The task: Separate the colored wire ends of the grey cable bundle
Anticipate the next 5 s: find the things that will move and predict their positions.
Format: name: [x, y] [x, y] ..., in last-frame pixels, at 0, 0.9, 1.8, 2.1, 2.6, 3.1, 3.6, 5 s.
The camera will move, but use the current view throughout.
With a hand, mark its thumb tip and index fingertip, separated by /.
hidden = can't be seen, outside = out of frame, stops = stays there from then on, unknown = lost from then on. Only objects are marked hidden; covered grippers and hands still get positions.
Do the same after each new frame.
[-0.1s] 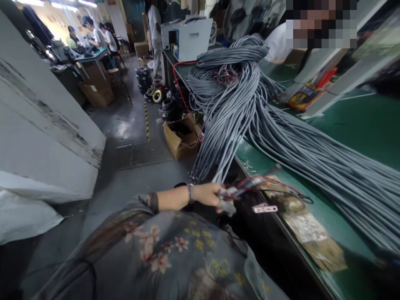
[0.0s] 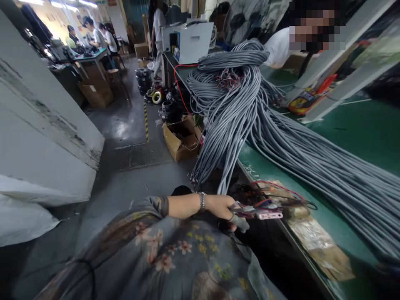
bunch of grey cables with colored wire ends: [230, 206] [221, 194] [217, 185] [215, 185] [208, 181] [205, 182] [225, 197] [213, 187]
left hand: [248, 236]/[236, 228] [231, 208]/[227, 210] [227, 179]/[238, 183] [226, 179]/[239, 183] [206, 168]/[219, 176] [209, 185]/[212, 191] [225, 213]/[244, 208] [231, 194]/[225, 202]

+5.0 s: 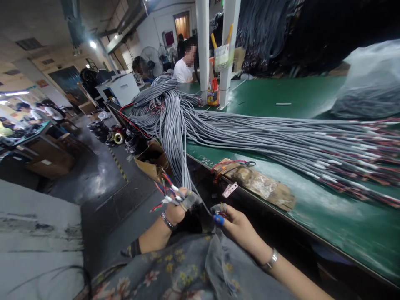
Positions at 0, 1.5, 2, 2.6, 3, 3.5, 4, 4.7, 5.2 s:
bunch of grey cables with colored wire ends: [184, 197] [200, 205] [203, 211] [206, 207] [196, 197] [204, 201] [198, 199] [199, 201] [201, 200]
left hand: [194, 196]/[199, 204] [213, 207]/[211, 212] [217, 218]/[211, 221] [219, 213]/[214, 219] [214, 194]/[209, 207] [222, 209]/[212, 215] [215, 198]/[210, 210] [216, 203]/[209, 215] [220, 204]/[210, 214]
right hand: [213, 214]/[212, 215] [213, 201]/[216, 207] [213, 202]/[216, 207] [212, 203]/[216, 206] [215, 199]/[216, 204] [212, 197]/[215, 203] [216, 194]/[218, 200] [227, 192]/[228, 194] [214, 200]/[212, 201]

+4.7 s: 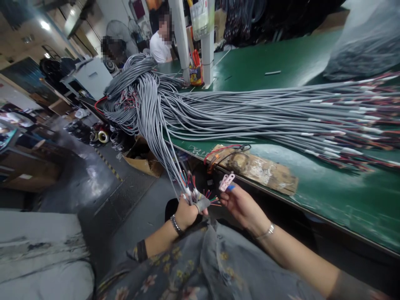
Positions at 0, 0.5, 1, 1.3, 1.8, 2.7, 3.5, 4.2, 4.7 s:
bunch of grey cables with colored wire ends: [194, 198] [196, 198] [193, 194] [204, 190] [204, 189] [202, 192] [203, 189] [198, 193] [200, 189]
left hand: [212, 199]/[207, 212] [217, 199]/[208, 210] [212, 194]/[207, 207] [228, 196]/[216, 209] [226, 197]/[215, 206] [224, 195]/[215, 209] [222, 196]/[215, 206] [218, 198]/[212, 210] [220, 194]/[215, 206]
right hand: [222, 184]/[224, 185] [210, 196]/[208, 196] [222, 189]/[220, 192] [240, 176]/[221, 184] [232, 174]/[224, 184] [231, 176]/[223, 182] [232, 177]/[223, 181] [233, 176]/[221, 178] [235, 174]/[221, 178]

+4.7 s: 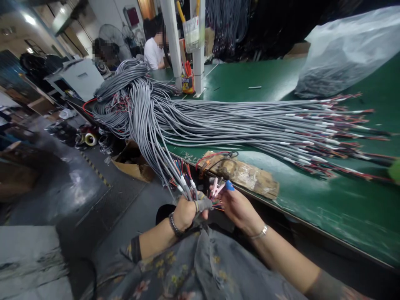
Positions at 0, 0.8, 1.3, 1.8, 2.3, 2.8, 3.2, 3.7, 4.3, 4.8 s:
bunch of grey cables with colored wire ends: [193, 195] [193, 196] [189, 200] [193, 203] [188, 204] [194, 199] [192, 201] [190, 207] [190, 206] [189, 202]
right hand: [225, 180]/[211, 184] [227, 179]/[213, 187] [227, 181]/[214, 184] [212, 202]/[210, 203] [218, 189]/[218, 194] [225, 182]/[213, 192] [222, 177]/[210, 184] [213, 206]/[208, 205] [209, 203]/[209, 208] [224, 185]/[215, 193]

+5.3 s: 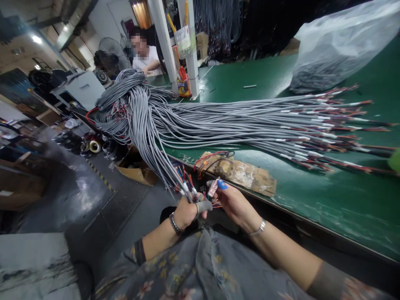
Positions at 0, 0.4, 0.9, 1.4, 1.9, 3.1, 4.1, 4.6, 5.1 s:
bunch of grey cables with colored wire ends: [194, 198] [193, 200] [187, 200] [191, 199] [191, 200] [190, 202] [191, 211] [192, 207] [191, 207]
left hand: [215, 202]/[206, 213] [213, 203]/[205, 215] [207, 198]/[204, 214] [209, 195]/[205, 214] [208, 198]/[205, 215] [208, 197]/[208, 209] [212, 207]/[204, 220] stops
right hand: [217, 181]/[212, 189] [221, 179]/[211, 189] [220, 181]/[211, 188] [219, 179]/[207, 186] [217, 179]/[210, 185] [221, 181]/[209, 187] [208, 205]/[208, 204] [208, 207]/[206, 204] [207, 202]/[210, 206]

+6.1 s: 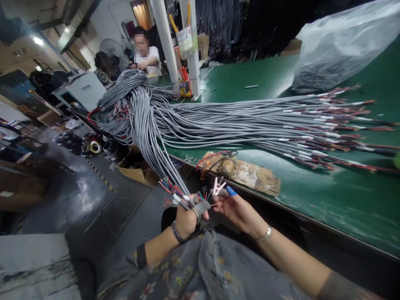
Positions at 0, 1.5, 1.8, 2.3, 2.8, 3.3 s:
left hand: [207, 199]/[207, 214] [213, 201]/[210, 217] [213, 198]/[210, 212] [215, 197]/[210, 213] [211, 200]/[207, 214] [210, 197]/[208, 209]
right hand: [224, 187]/[214, 194] [222, 179]/[211, 183] [220, 181]/[213, 188] [221, 177]/[210, 184] [222, 179]/[212, 184] [220, 181]/[211, 183]

